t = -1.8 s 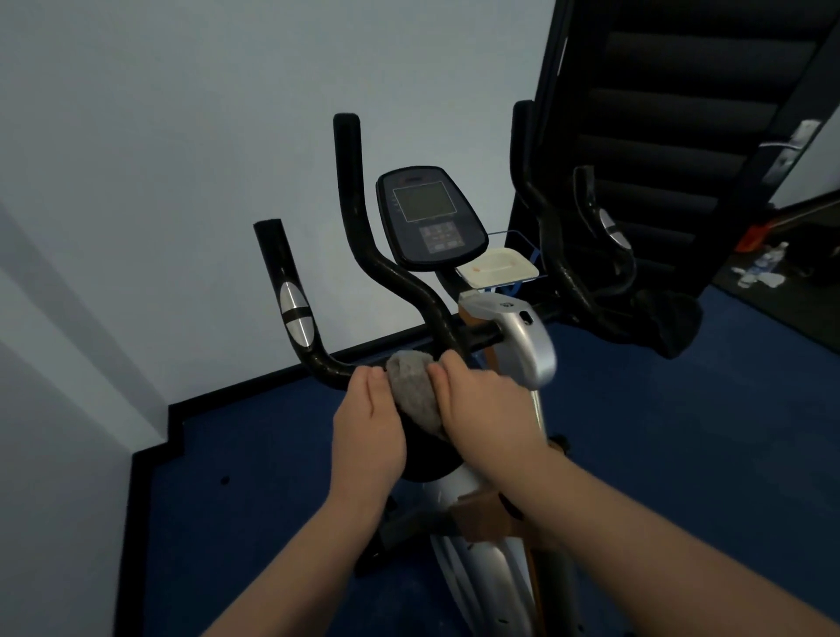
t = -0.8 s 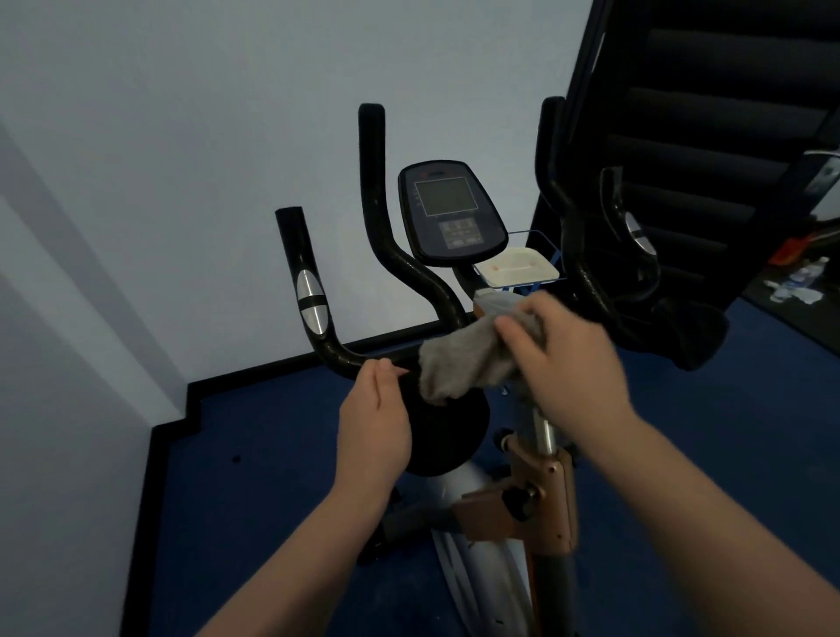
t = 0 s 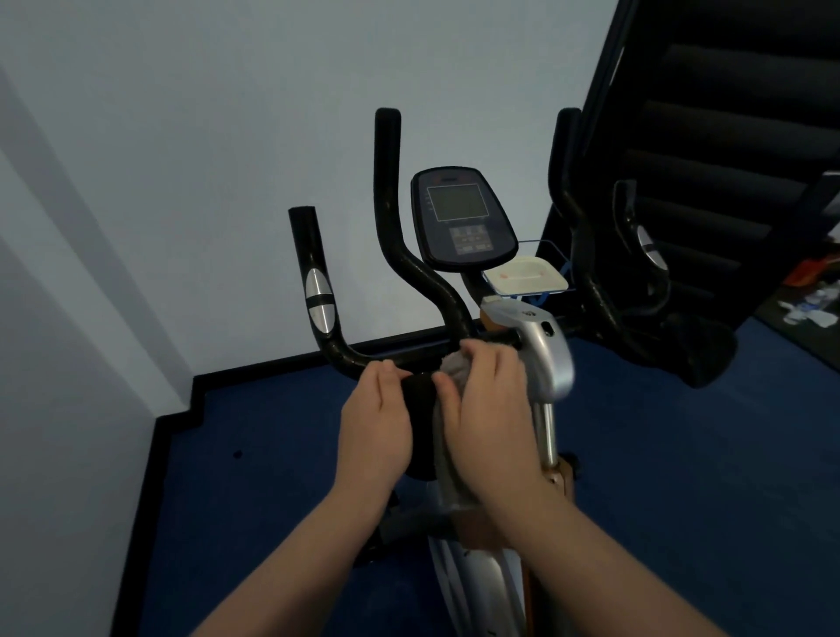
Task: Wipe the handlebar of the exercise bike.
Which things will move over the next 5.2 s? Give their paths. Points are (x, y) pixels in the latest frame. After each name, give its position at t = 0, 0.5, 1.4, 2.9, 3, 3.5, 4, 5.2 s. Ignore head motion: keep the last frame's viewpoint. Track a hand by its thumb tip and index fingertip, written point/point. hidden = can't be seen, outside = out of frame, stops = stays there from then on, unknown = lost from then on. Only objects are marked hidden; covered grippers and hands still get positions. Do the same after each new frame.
grey cleaning cloth: (449, 427) (435, 427) (434, 419) (485, 302) (460, 285) (473, 339) (481, 360) (400, 239)
left hand: (383, 359)/(412, 381) (386, 358)/(414, 380) (397, 359)/(414, 382) (422, 348)/(423, 348) (428, 352)/(431, 353) (442, 349)/(435, 359) (436, 351)/(429, 368) (432, 361)/(427, 363)
right hand: (440, 370)/(458, 345) (427, 349)/(439, 360) (454, 354)/(458, 377) (472, 298)/(462, 281) (448, 284)/(441, 266) (461, 348)/(449, 326) (474, 375)/(461, 341) (386, 243)/(382, 228)

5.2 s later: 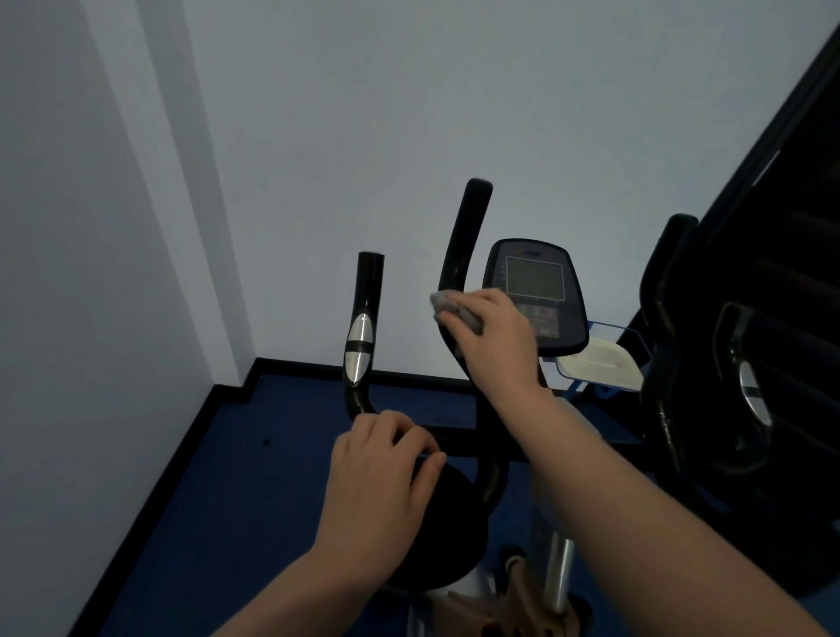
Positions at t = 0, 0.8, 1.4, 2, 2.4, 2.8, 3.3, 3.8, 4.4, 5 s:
grey cleaning cloth: (454, 310) (468, 250) (462, 227) (467, 277) (471, 263) (467, 266) (425, 277) (453, 329) (474, 339) (452, 315)
left hand: (444, 454)/(440, 450) (447, 453)/(455, 437) (447, 448)/(457, 431) (447, 449)/(455, 428) (449, 451)/(452, 431) (447, 450)/(451, 430) (447, 450)/(450, 428) (445, 452)/(448, 437) (446, 456)/(447, 443) (442, 454)/(439, 438)
right hand: (438, 311)/(440, 294) (462, 236)/(460, 225) (456, 233)/(457, 224) (463, 267)/(459, 260) (477, 250)/(476, 241) (473, 253)/(466, 259) (427, 276)/(427, 274) (441, 329)/(435, 315) (461, 331)/(450, 322) (440, 305)/(437, 300)

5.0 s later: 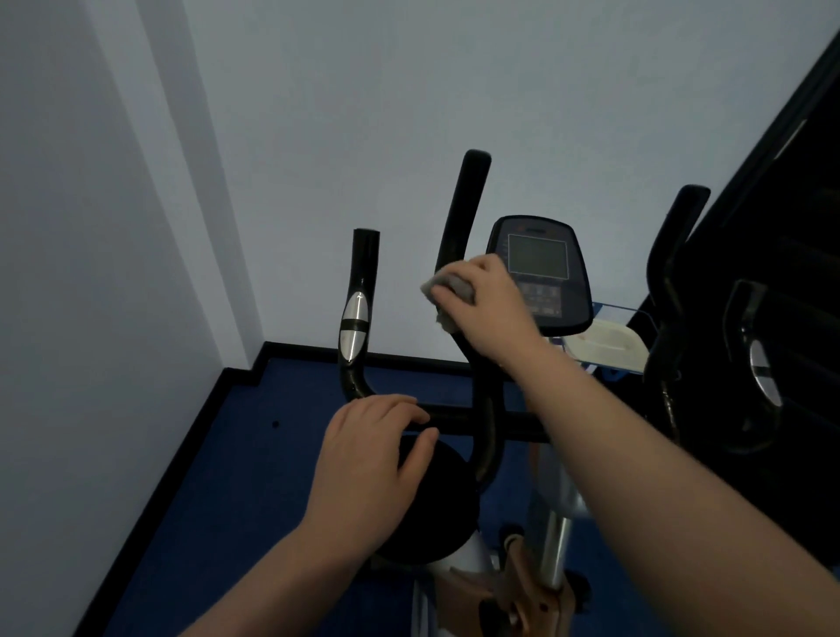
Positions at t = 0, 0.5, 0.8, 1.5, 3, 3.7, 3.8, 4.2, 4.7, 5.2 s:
grey cleaning cloth: (448, 292) (461, 311) (487, 365) (488, 358) (463, 386) (456, 255) (443, 267) (464, 186) (467, 204) (482, 225)
right hand: (435, 281)/(433, 277) (453, 308)/(459, 294) (480, 370)/(485, 351) (486, 357)/(487, 335) (468, 390)/(458, 368) (455, 264)/(451, 234) (441, 274)/(438, 247) (456, 202)/(462, 175) (457, 225)/(464, 192) (474, 231)/(489, 217)

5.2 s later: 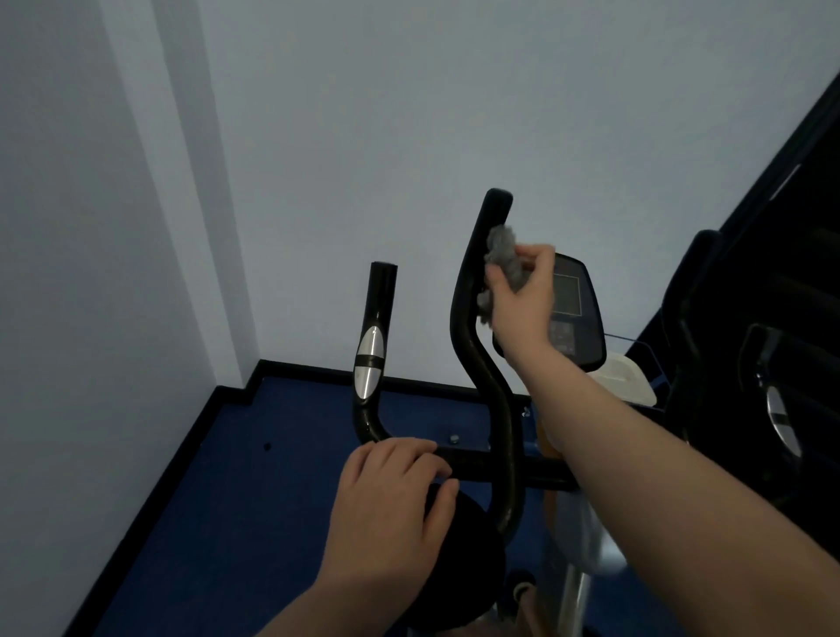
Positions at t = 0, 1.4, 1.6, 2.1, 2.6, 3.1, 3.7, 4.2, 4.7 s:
grey cleaning cloth: (501, 264) (444, 324) (455, 269) (472, 337) (509, 416) (582, 480) (568, 446) (595, 445) (542, 467)
left hand: (458, 482)/(462, 476) (455, 480)/(459, 472) (456, 480)/(459, 471) (452, 486)/(456, 477) (450, 485)/(447, 479) (578, 486)/(572, 420) (509, 392)/(508, 407) (534, 478)/(520, 458) (495, 444)/(505, 435)
right hand: (493, 269)/(510, 256) (444, 327)/(428, 308) (458, 280)/(445, 260) (475, 338)/(463, 314) (504, 427)/(498, 395) (579, 469)/(558, 429) (621, 479)/(628, 468) (640, 406)/(636, 390) (549, 456)/(538, 445)

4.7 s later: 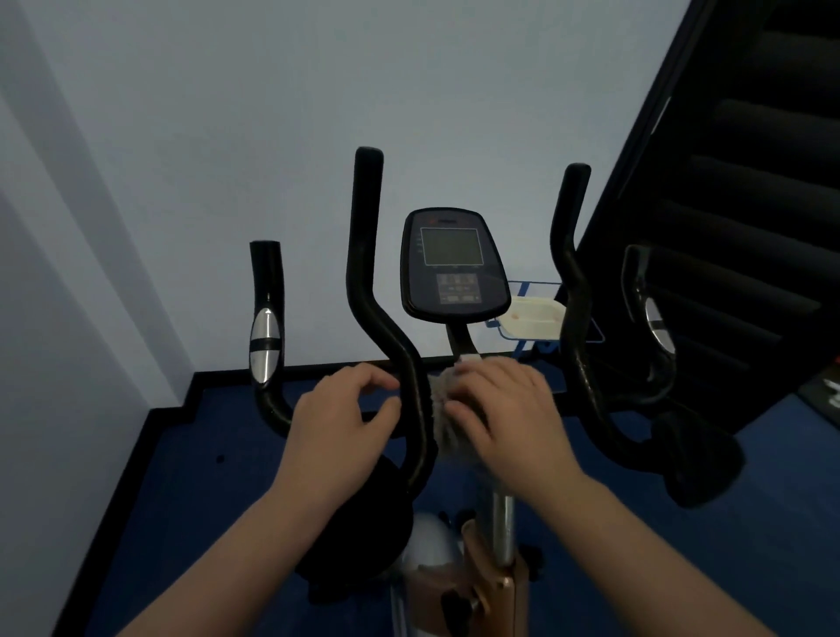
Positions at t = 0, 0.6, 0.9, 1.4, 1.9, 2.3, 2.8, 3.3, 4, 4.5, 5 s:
grey cleaning cloth: (448, 410) (441, 423) (443, 406) (442, 418) (438, 417) (441, 405) (443, 431) (442, 430) (443, 429) (439, 419) (405, 368)
left hand: (397, 397)/(405, 387) (413, 407)/(417, 352) (413, 410)/(417, 354) (415, 409)/(418, 354) (413, 409)/(417, 352) (415, 409)/(419, 351) (418, 411)/(419, 354) (414, 411)/(416, 353) (416, 408)/(417, 350) (414, 407)/(416, 350) (342, 381)/(355, 343)
right hand: (451, 397)/(444, 391) (448, 390)/(437, 392) (455, 410)/(448, 400) (444, 391)/(435, 387) (440, 390)/(444, 408) (449, 402)/(446, 410) (442, 384)/(439, 386) (443, 385)/(439, 385) (440, 369)/(435, 378) (448, 384)/(446, 399) (392, 404)/(388, 367)

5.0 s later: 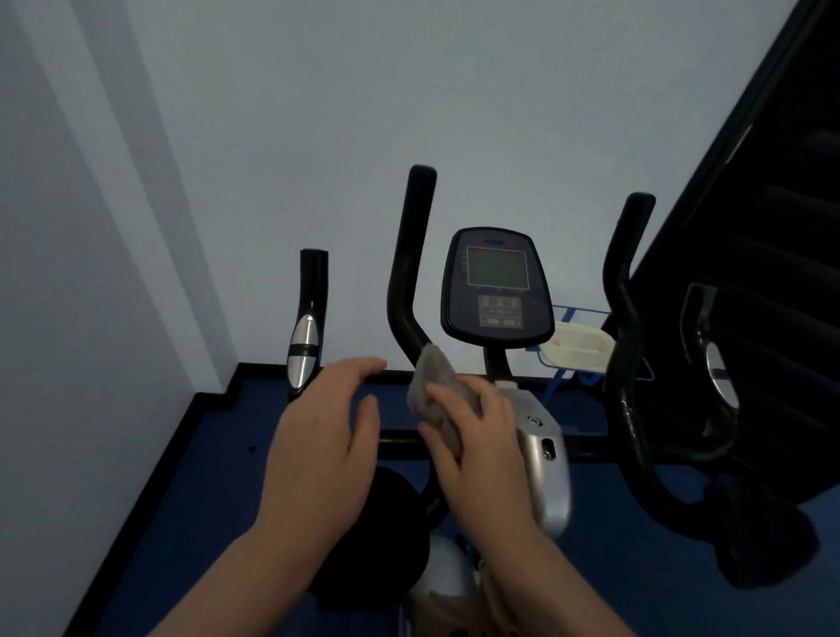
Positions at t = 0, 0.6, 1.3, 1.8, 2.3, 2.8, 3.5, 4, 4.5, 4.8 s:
grey cleaning cloth: (437, 391) (440, 421) (391, 408) (337, 439) (304, 426) (307, 428) (323, 433) (294, 347) (296, 284) (314, 285)
left hand: (372, 399)/(390, 362) (351, 444)/(356, 400) (300, 360)/(319, 332) (297, 372)/(325, 343) (288, 377)/(324, 340) (278, 340)/(300, 303) (309, 271)/(335, 247) (295, 257)/(325, 246) (275, 248)/(319, 243) (267, 239)/(313, 234)
right hand: (420, 427)/(420, 389) (432, 428)/(428, 412) (358, 417)/(364, 424) (327, 430)/(342, 409) (287, 401)/(319, 403) (297, 408)/(320, 409) (312, 418)/(327, 401) (299, 313)/(315, 318) (326, 250)/(302, 261) (337, 248)/(323, 256)

